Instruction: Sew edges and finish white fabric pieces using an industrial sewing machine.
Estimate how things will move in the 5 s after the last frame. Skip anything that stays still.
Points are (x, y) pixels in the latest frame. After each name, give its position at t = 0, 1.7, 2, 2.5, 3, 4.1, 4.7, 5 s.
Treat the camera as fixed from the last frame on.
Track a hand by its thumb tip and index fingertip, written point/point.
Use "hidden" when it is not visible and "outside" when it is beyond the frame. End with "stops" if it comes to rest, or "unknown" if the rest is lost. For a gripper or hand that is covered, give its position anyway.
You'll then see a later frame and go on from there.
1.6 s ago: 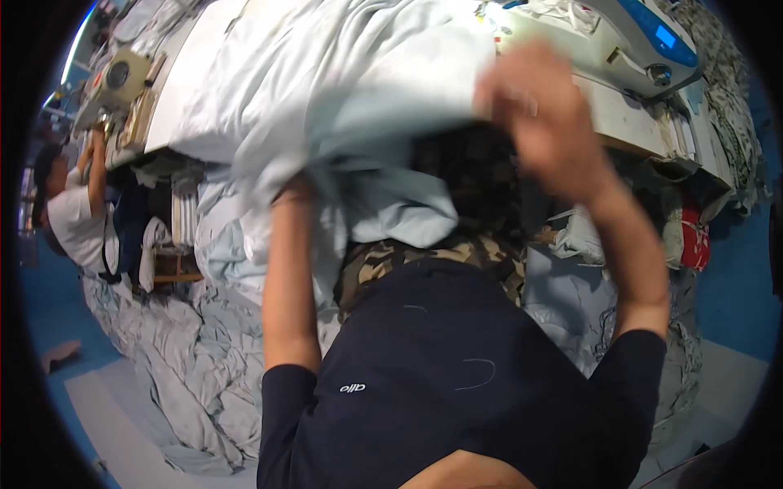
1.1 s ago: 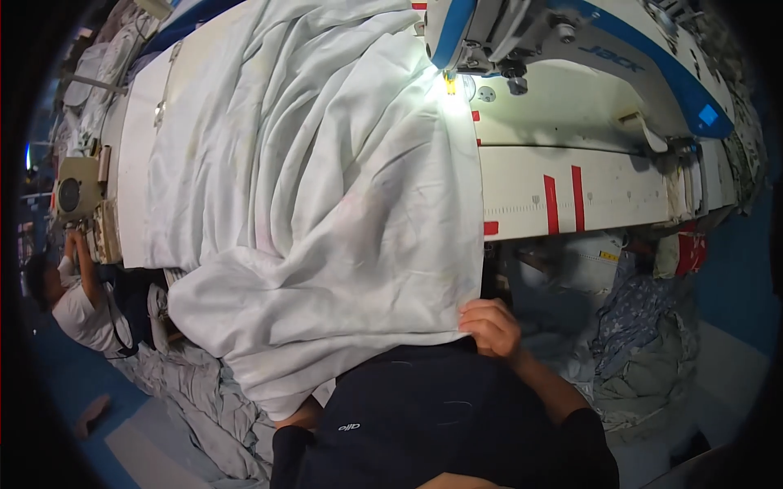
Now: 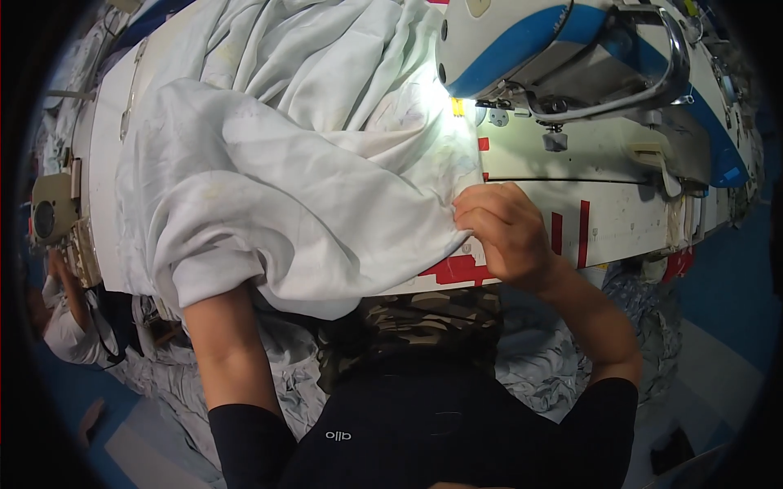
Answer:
large white fabric piece: (312, 159) (286, 310) (308, 207) (328, 170) (325, 156) (141, 204) (245, 366) (296, 217)
left hand: (254, 176)/(269, 169) (180, 387)/(171, 375) (225, 256)/(222, 247) (204, 164)/(206, 158) (213, 73)/(212, 74) unknown
right hand: (483, 225)/(468, 225) (458, 343)/(449, 349) (472, 342)/(459, 345) (477, 304)/(462, 303) (478, 224)/(463, 225) (172, 243)/(182, 218) (364, 349)/(347, 362) (456, 339)/(452, 342)

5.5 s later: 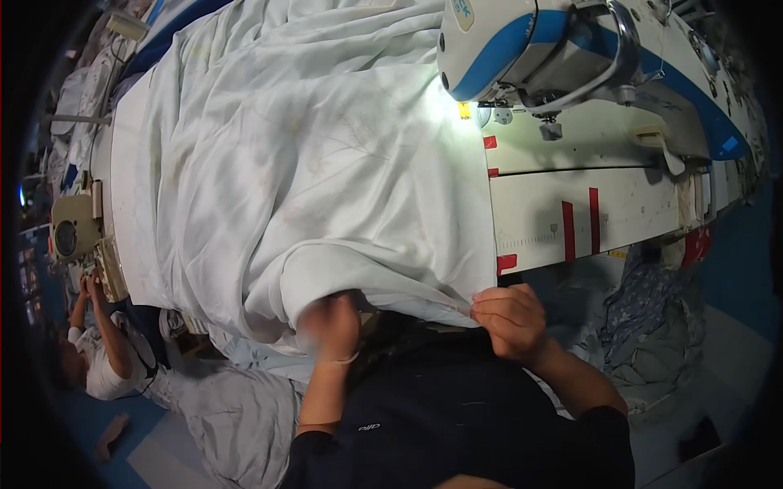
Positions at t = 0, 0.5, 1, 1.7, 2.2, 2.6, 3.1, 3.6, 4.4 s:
large white fabric piece: (318, 171) (325, 137) (282, 117) (339, 283) (342, 279) (339, 218) (355, 205) (347, 198) (337, 136)
left hand: (336, 286)/(333, 267) (344, 175)/(339, 168) (316, 151)/(318, 151) (463, 311)/(476, 312) (469, 314)/(473, 317) (268, 262)/(238, 253) (237, 216)/(229, 205) (216, 132)/(213, 115) (425, 21)/outside
right hand: (486, 315)/(479, 317) (490, 245)/(481, 242) (486, 170)/(477, 166) (504, 314)/(501, 310) (494, 314)/(489, 319) (504, 316)/(502, 318) (506, 317)/(503, 313) (506, 303)/(505, 300) (493, 298)/(489, 296)

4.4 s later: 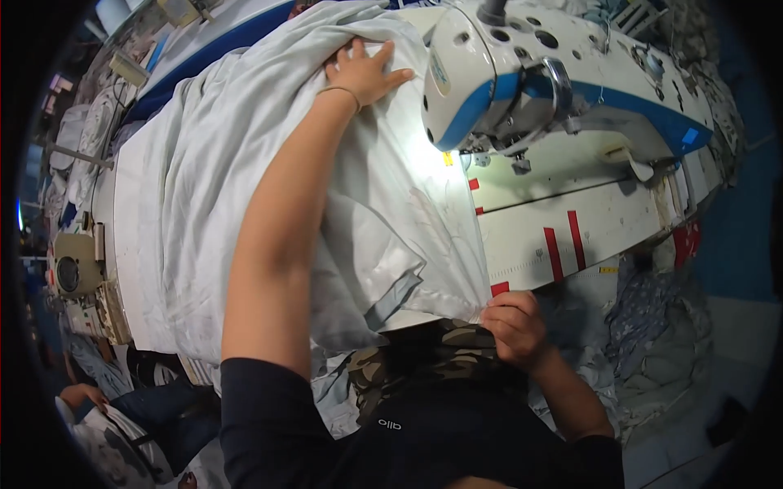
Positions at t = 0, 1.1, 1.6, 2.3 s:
large white fabric piece: (336, 189) (274, 219) (330, 240) (324, 227)
left hand: (406, 77)/(384, 50) (376, 256)/(371, 239) (331, 252)/(325, 220) (342, 271)/(352, 238)
right hand: (492, 325)/(487, 323) (490, 317)/(485, 315) (463, 332)/(466, 329) (678, 203)/(680, 192)

